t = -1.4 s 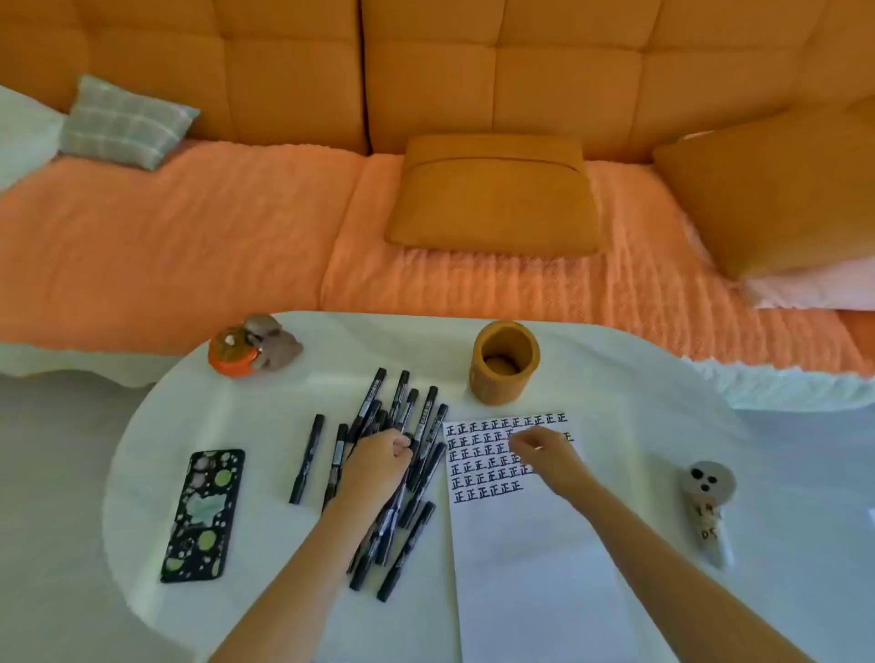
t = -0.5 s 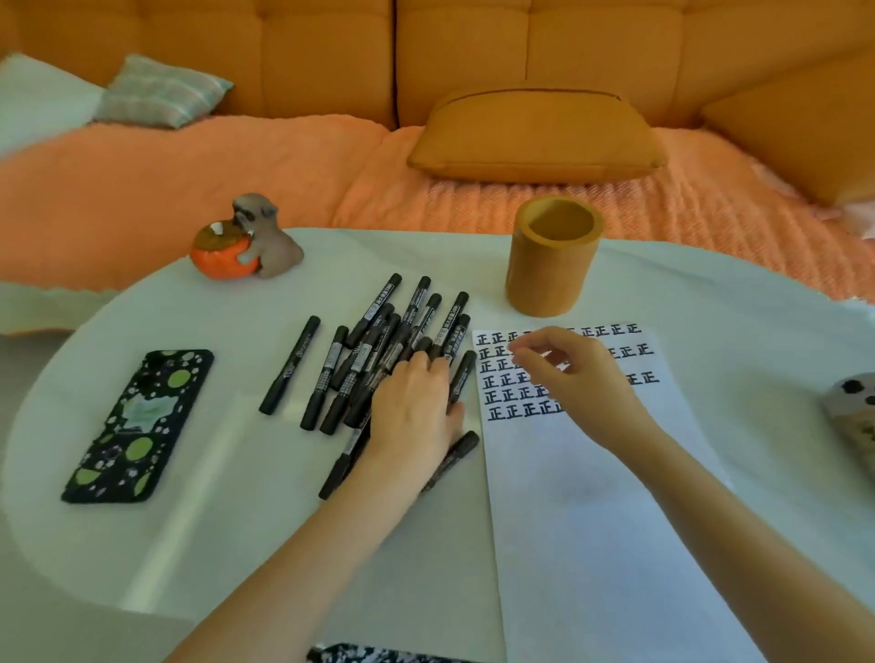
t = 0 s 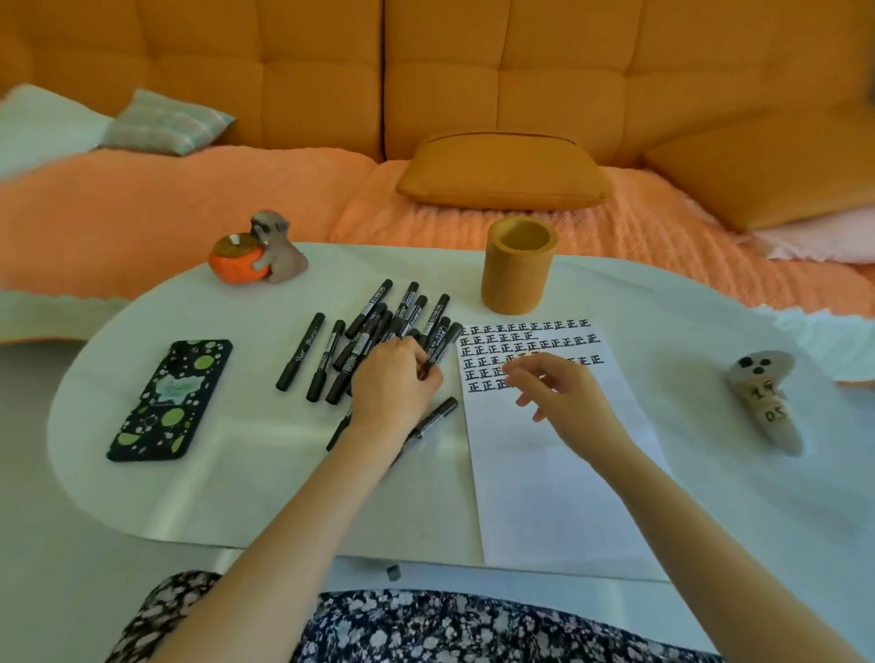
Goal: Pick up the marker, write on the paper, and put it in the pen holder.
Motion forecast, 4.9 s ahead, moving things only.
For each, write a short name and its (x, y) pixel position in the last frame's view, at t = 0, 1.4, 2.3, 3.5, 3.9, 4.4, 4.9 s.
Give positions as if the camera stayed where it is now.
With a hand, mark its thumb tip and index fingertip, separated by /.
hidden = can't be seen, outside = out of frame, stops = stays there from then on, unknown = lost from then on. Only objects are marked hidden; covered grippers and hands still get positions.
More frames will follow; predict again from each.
black marker: (435, 355) (492, 367) (569, 360) (522, 380) stops
left hand: (435, 358)/(423, 355) (483, 377)/(482, 398) (475, 427)/(491, 408) (474, 438)/(486, 418) stops
right hand: (514, 369)/(503, 369) (501, 337)/(495, 367) (555, 343)/(571, 358) (488, 367)/(496, 385) (496, 368)/(503, 386) stops

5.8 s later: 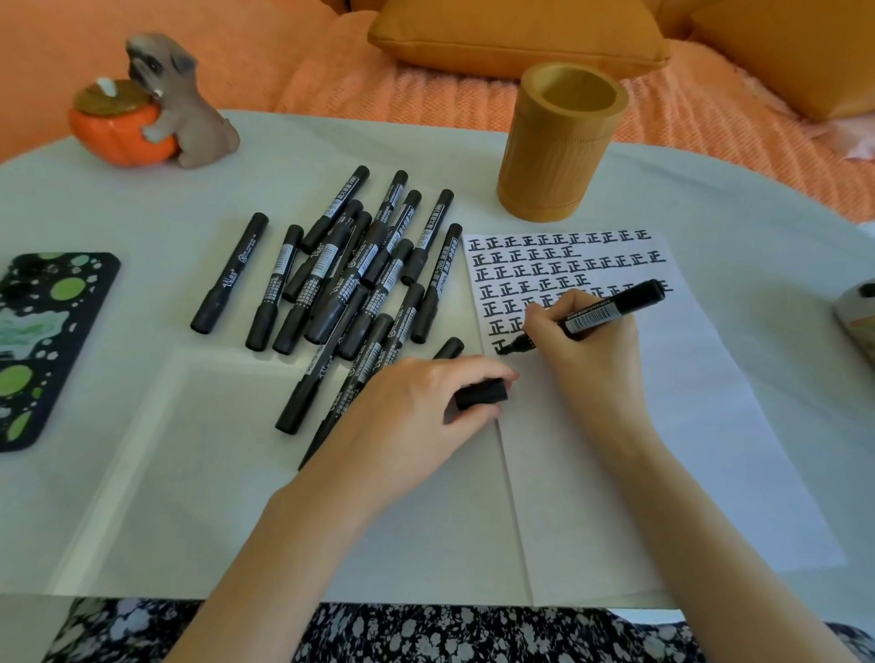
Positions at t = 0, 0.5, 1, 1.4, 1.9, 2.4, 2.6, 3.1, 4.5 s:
black marker: (584, 320) (580, 321) (596, 317) (630, 293) (567, 312) (562, 316) (556, 310) (521, 291) (576, 88)
black marker: (447, 351) (447, 351) (447, 351) hidden hidden hidden hidden hidden (437, 324)
left hand: (502, 406)/(519, 375) (504, 408)/(522, 376) (501, 406)/(522, 374) (503, 372)/(512, 326) (513, 372)/(500, 344) (514, 368)/(508, 346) (514, 358)/(505, 338) (489, 307)/(490, 299) (466, 307)/(470, 275)
right hand: (530, 308)/(541, 331) (524, 306)/(536, 337) (550, 312)/(561, 335) (572, 256)/(601, 296) (530, 280)/(569, 326) (521, 298)/(557, 332) (515, 280)/(552, 340) (523, 310)/(512, 279) (576, 145)/(561, 155)

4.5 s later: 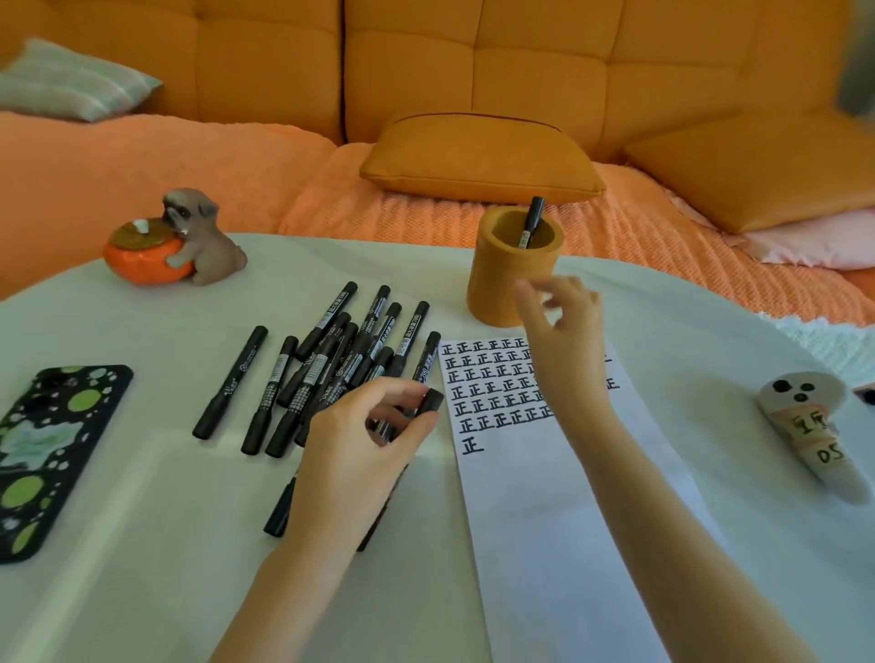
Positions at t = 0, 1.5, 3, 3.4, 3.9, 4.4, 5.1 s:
black marker: (409, 435) (504, 410) (558, 416) (551, 417) (558, 416) stops
left hand: (435, 416)/(437, 391) (490, 431)/(502, 457) (473, 502)/(484, 476) stops
right hand: (519, 284)/(508, 289) (479, 403)/(484, 413) (516, 397)/(530, 436) (509, 401)/(520, 438) (519, 401)/(535, 441) (519, 407)/(535, 436) (522, 403)/(533, 433)

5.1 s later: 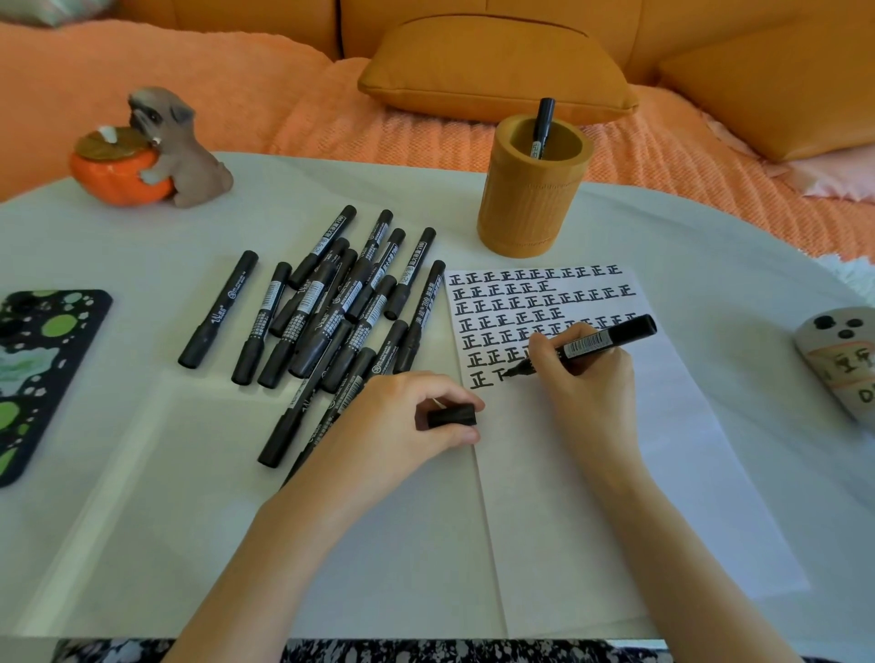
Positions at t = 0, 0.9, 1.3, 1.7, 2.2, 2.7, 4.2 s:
black marker: (581, 347) (576, 350) (576, 351) (579, 349) (586, 347) (599, 341) (501, 342)
left hand: (481, 434)/(491, 410) (483, 434)/(492, 410) (483, 434)/(493, 412) (483, 434)/(493, 412) (483, 434)/(493, 409) (487, 399)/(472, 371) (480, 351)/(472, 355)
right hand: (538, 334)/(549, 366) (531, 342)/(546, 373) (530, 343)/(541, 374) (535, 342)/(548, 368) (547, 342)/(568, 367) (567, 304)/(563, 340) (493, 357)/(493, 324)

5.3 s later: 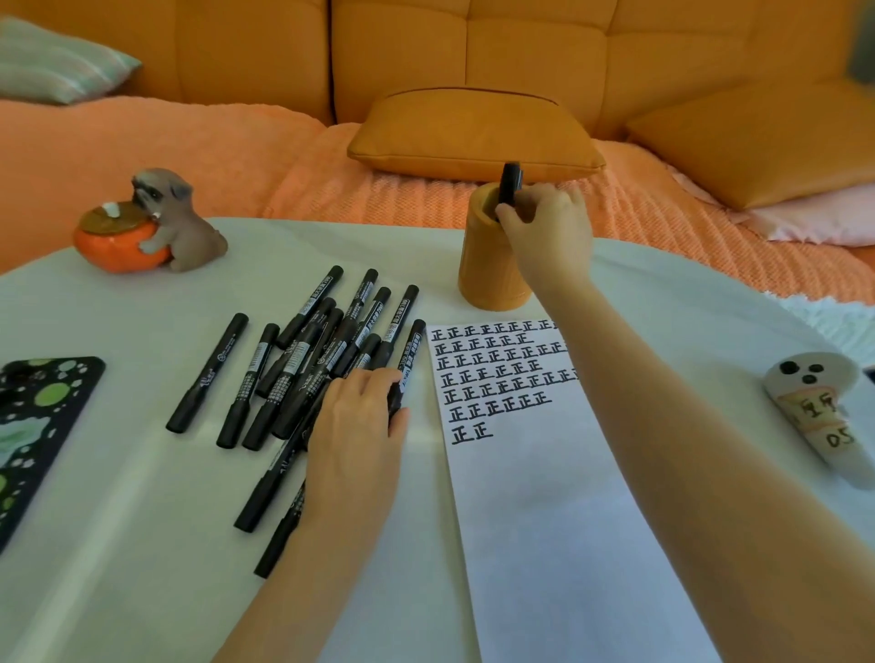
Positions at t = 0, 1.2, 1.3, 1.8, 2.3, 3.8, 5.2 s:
black marker: (509, 200) (518, 216) stops
black marker: (406, 366) (503, 395) (505, 393) (573, 382) (582, 401) (572, 406) (573, 406)
left hand: (401, 403)/(400, 363) (471, 420)/(483, 403) (477, 423)/(487, 408) (447, 415)/(468, 394) (479, 491)/(498, 460) (479, 490)/(488, 465) (479, 491)/(488, 465)
right hand: (507, 199)/(517, 190) (474, 381)/(482, 410) (475, 382)/(479, 408) (555, 358)/(558, 379) (528, 374)/(541, 403) (531, 381)/(538, 413) (533, 386)/(549, 419)

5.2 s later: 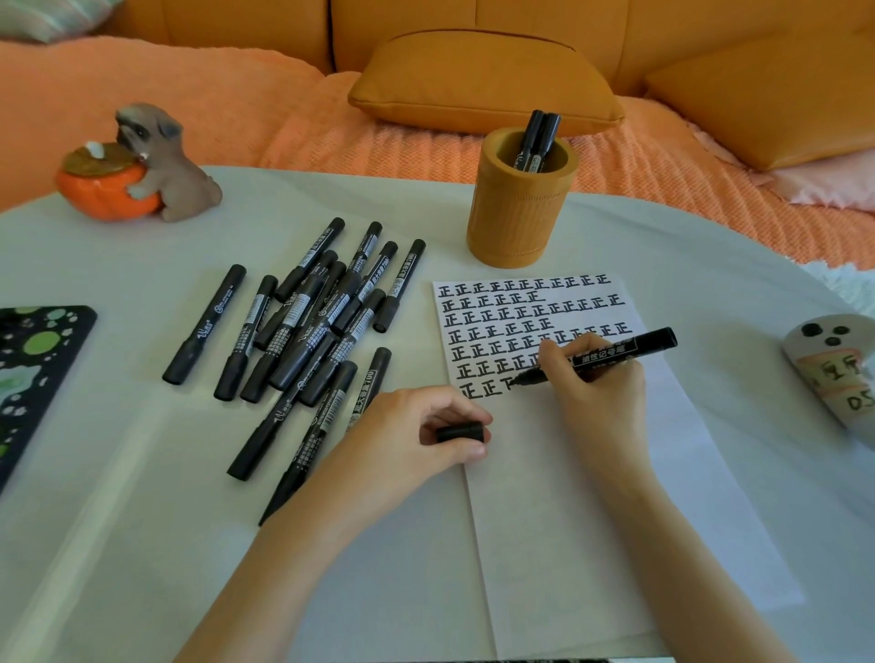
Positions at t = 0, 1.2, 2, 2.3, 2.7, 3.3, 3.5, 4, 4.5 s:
black marker: (593, 358) (584, 362) (598, 357) (609, 349) (579, 355) (545, 364) (544, 363) (537, 359) (503, 349)
left hand: (488, 446)/(498, 421) (486, 447)/(497, 421) (488, 448)/(499, 421) (492, 426)/(501, 399) (485, 402)/(472, 375) (501, 412)/(487, 391) (505, 411)/(490, 388) (494, 401)/(480, 386) (471, 373)/(464, 353)
right hand: (546, 342)/(561, 377) (536, 348)/(545, 377) (555, 351)/(568, 377) (554, 325)/(569, 340) (526, 330)/(563, 371) (512, 347)/(544, 385) (511, 348)/(540, 389) (494, 339)/(530, 384) (528, 329)/(545, 373)

